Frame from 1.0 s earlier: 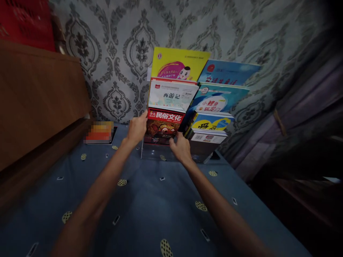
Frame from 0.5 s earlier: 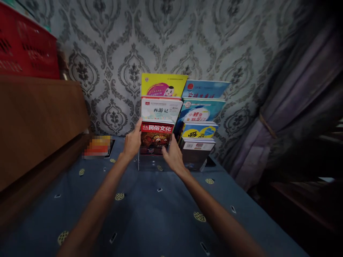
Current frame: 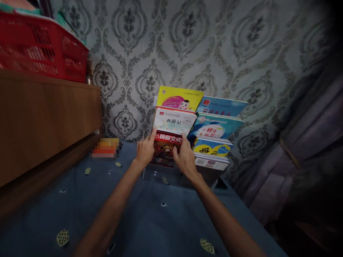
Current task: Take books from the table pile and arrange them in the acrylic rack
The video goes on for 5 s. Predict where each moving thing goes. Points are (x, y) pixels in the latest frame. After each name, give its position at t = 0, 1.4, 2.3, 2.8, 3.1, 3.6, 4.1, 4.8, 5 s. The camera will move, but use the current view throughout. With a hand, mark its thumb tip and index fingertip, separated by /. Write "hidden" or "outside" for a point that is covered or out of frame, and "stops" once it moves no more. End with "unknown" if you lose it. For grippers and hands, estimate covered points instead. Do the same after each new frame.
left hand: (150, 141)/(155, 128) (138, 139)/(143, 136) (153, 148)/(151, 139) stops
right hand: (176, 146)/(181, 132) (173, 149)/(184, 133) (170, 156)/(171, 152) (171, 156)/(171, 152) (172, 157)/(170, 152) (175, 154)/(182, 147) (174, 155)/(178, 146) unknown

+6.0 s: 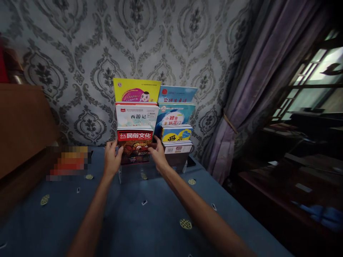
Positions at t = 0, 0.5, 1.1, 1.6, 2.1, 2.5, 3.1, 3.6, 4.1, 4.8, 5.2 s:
orange and yellow storybook: (70, 161) (70, 161) (70, 161) (70, 161) (69, 163) (69, 162) (69, 163) (78, 182) (80, 187) (98, 222) (121, 228)
left hand: (121, 146)/(121, 139) (121, 146)/(120, 138) (109, 145)/(112, 137) (107, 147)/(112, 140) (88, 164)/(79, 161) (84, 167)/(75, 166) (77, 166)/(76, 166) (78, 179)/(75, 179) (80, 181)/(77, 174) (97, 212)/(93, 202) (119, 217)/(113, 208)
right hand: (148, 148)/(152, 135) (147, 147)/(152, 135) (146, 148)/(151, 137) (147, 160)/(150, 147) (138, 195)/(134, 188) (138, 195)/(133, 190) (138, 195)/(132, 191) (138, 195)/(131, 192) (138, 195)/(131, 192) (136, 196)/(130, 191) (144, 195)/(139, 190)

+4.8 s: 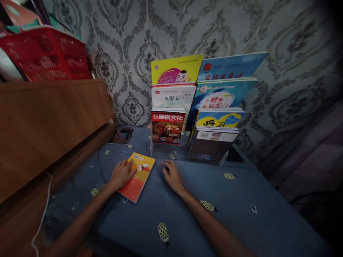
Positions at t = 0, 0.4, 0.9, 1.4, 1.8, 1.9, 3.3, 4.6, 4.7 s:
orange and yellow storybook: (135, 176) (150, 184) (178, 191) (181, 192) (191, 194) stops
left hand: (135, 168)/(133, 162) (148, 176)/(145, 170) (163, 178)/(165, 175) (169, 175)/(170, 167) (176, 175)/(174, 166) (167, 173)/(163, 163) (178, 174)/(182, 168) (218, 239)/(233, 234) (217, 238)/(233, 235)
right hand: (164, 169)/(159, 164) (170, 170)/(167, 165) (185, 174)/(181, 167) (189, 175)/(185, 168) (205, 173)/(200, 166) (211, 172)/(206, 166) (201, 178)/(193, 168) (205, 177)/(197, 166) (204, 178)/(197, 167)

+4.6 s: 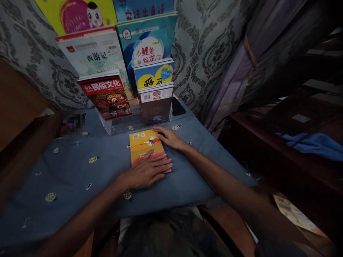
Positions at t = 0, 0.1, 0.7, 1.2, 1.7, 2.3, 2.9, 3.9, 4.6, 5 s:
orange and yellow storybook: (148, 152) (148, 152) (148, 157) (147, 173) (139, 181) (140, 148) (148, 153) (150, 153) (148, 152) (148, 150)
left hand: (164, 175)/(174, 167) (164, 175)/(174, 167) (162, 184)/(171, 176) (151, 217)/(159, 198) (135, 220)/(140, 200) (162, 113)/(154, 111) (136, 139)/(137, 138) (151, 135)/(152, 132) (157, 137)/(159, 133) (166, 167)/(172, 160)
right hand: (157, 135)/(151, 129) (157, 136)/(151, 129) (156, 142)/(152, 137) (164, 173)/(161, 160) (168, 199)/(160, 183) (160, 157)/(157, 162) (158, 155)/(163, 162) (159, 130)/(154, 129) (157, 130)/(154, 130) (157, 130)/(152, 125)

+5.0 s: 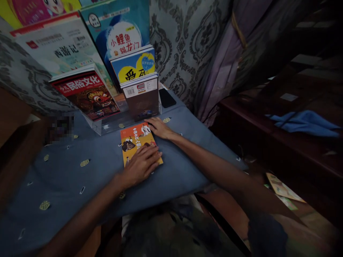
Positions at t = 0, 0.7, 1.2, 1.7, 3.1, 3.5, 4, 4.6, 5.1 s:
orange and yellow storybook: (140, 147) (134, 151) (132, 149) (131, 150) (131, 151) (137, 151) stops
left hand: (157, 162)/(163, 154) (140, 157)/(135, 153) (150, 145)/(145, 144) (147, 142)/(143, 145) (150, 159)/(146, 149) (147, 171)/(150, 149) (151, 167)/(150, 158) (150, 164)/(150, 159) (150, 161)/(152, 151)
right hand: (148, 125)/(142, 121) (151, 122)/(148, 124) (156, 124)/(153, 130) (156, 122)/(151, 123) (153, 127)/(150, 132) (142, 131)/(138, 127) (146, 137)/(138, 132) (156, 149)/(150, 152) (161, 168)/(151, 164)

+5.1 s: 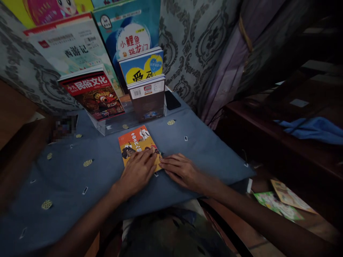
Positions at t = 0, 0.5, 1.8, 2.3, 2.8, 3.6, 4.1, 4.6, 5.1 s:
left hand: (154, 164)/(157, 154) (145, 135)/(147, 130) (124, 144)/(128, 136) (122, 145)/(129, 137) (123, 145)/(129, 137) (124, 145)/(129, 137) (127, 148)/(125, 138) (125, 140)/(126, 143) (117, 135)/(130, 138)
right hand: (166, 171)/(156, 167) (167, 169)/(156, 166) (166, 172)/(159, 171) (126, 173)/(118, 166) (130, 169)/(124, 156) (142, 156)/(143, 139) (145, 161)/(145, 144) (145, 160)/(146, 143) (142, 145)/(148, 132)

